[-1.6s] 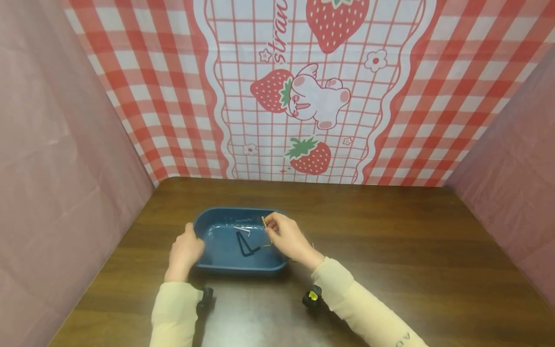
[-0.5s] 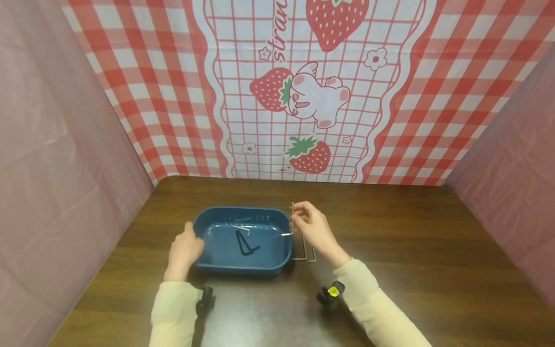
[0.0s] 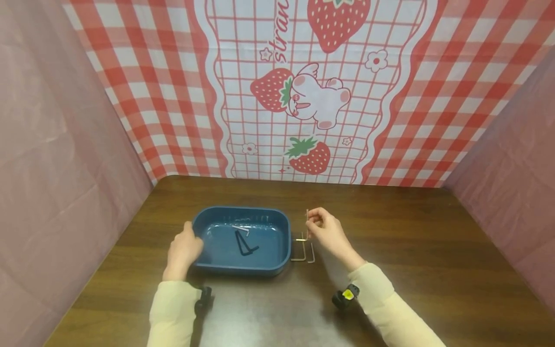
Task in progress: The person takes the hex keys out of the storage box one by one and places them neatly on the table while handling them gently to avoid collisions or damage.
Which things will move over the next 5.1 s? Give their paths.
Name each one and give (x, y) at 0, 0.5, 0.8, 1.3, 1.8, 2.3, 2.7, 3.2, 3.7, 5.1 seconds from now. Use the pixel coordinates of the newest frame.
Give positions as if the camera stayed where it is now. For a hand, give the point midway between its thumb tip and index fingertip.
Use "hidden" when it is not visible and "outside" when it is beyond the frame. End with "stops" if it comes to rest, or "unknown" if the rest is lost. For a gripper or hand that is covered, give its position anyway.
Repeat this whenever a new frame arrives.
gold hex key: (307, 227) (316, 237) (321, 243) (325, 252) stops
right hand: (312, 220) (322, 228) (326, 232) (329, 239) (329, 241) (327, 241) (326, 242) (327, 242) (327, 240) (280, 227)

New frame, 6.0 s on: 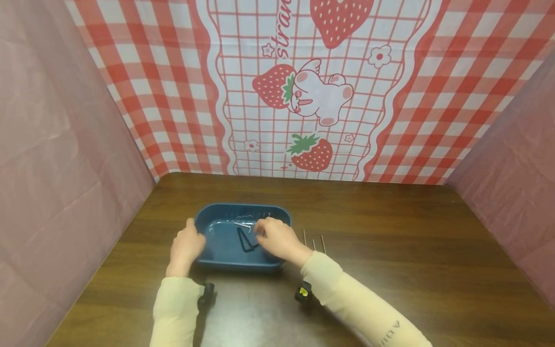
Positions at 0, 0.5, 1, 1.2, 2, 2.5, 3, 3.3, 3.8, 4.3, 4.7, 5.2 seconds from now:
black hex key: (247, 240) (247, 240) (243, 235) (244, 235) (244, 241) (244, 242) (245, 242) (247, 241) (250, 239) (258, 235) (265, 229) (277, 227)
right hand: (262, 234) (252, 241) (249, 245) (250, 245) (254, 253) (257, 253) (262, 248) (264, 247) (265, 246) (267, 239) (273, 234) (280, 229)

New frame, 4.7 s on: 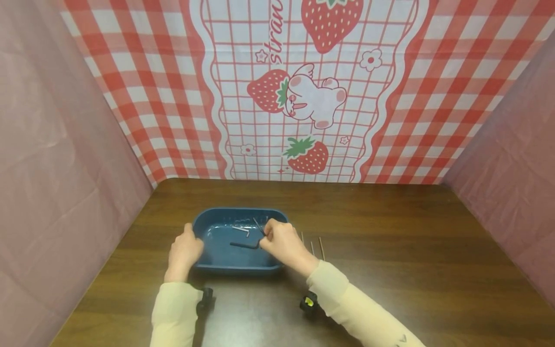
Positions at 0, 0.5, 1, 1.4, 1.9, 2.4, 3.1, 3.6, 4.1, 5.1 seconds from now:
black hex key: (262, 231) (274, 229) (287, 222) (298, 225) (311, 227) (322, 236) (329, 248) (330, 252) stops
right hand: (270, 236) (277, 232) (294, 225) (305, 228) (318, 231) (329, 239) (337, 251) stops

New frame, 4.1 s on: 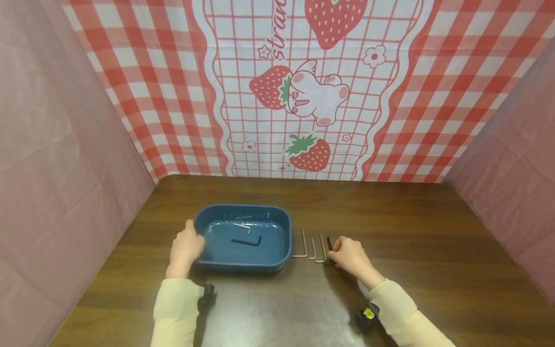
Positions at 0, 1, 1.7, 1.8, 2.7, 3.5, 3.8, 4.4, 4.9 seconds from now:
right hand: (338, 252) (338, 251) (326, 234) (320, 230) (269, 231) (256, 241) (257, 242) (258, 250) (260, 252)

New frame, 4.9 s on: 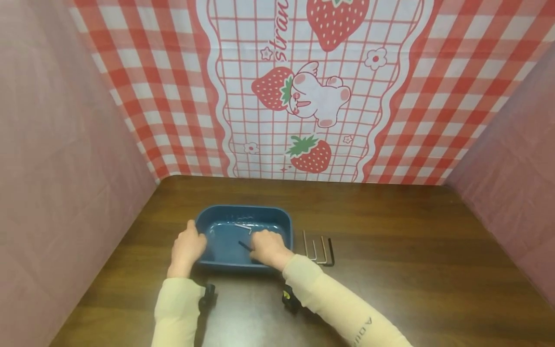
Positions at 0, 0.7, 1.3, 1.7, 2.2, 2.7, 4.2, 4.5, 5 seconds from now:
black hex key: (250, 249) (250, 243) (253, 242) (253, 243) (253, 235) (261, 229) (311, 215) (324, 222) (338, 237)
right hand: (261, 253) (262, 247) (262, 245) (263, 244) (262, 236) (268, 232) (314, 209) (326, 216) (340, 230)

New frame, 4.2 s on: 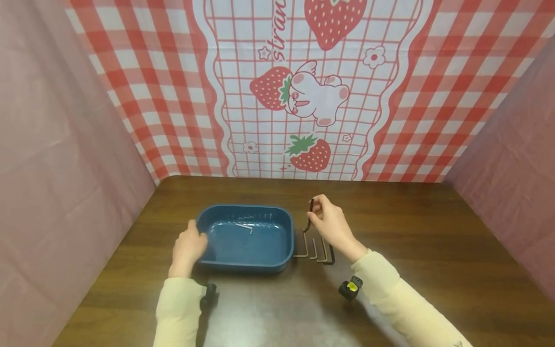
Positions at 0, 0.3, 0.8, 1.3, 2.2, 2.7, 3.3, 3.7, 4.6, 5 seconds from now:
black hex key: (310, 215) (323, 222) (336, 236) (338, 247) (337, 249) (335, 248) (332, 247) stops
right hand: (314, 208) (326, 215) (340, 229) (341, 239) (342, 242) (341, 242) (336, 233) (312, 221) (270, 218) (262, 217)

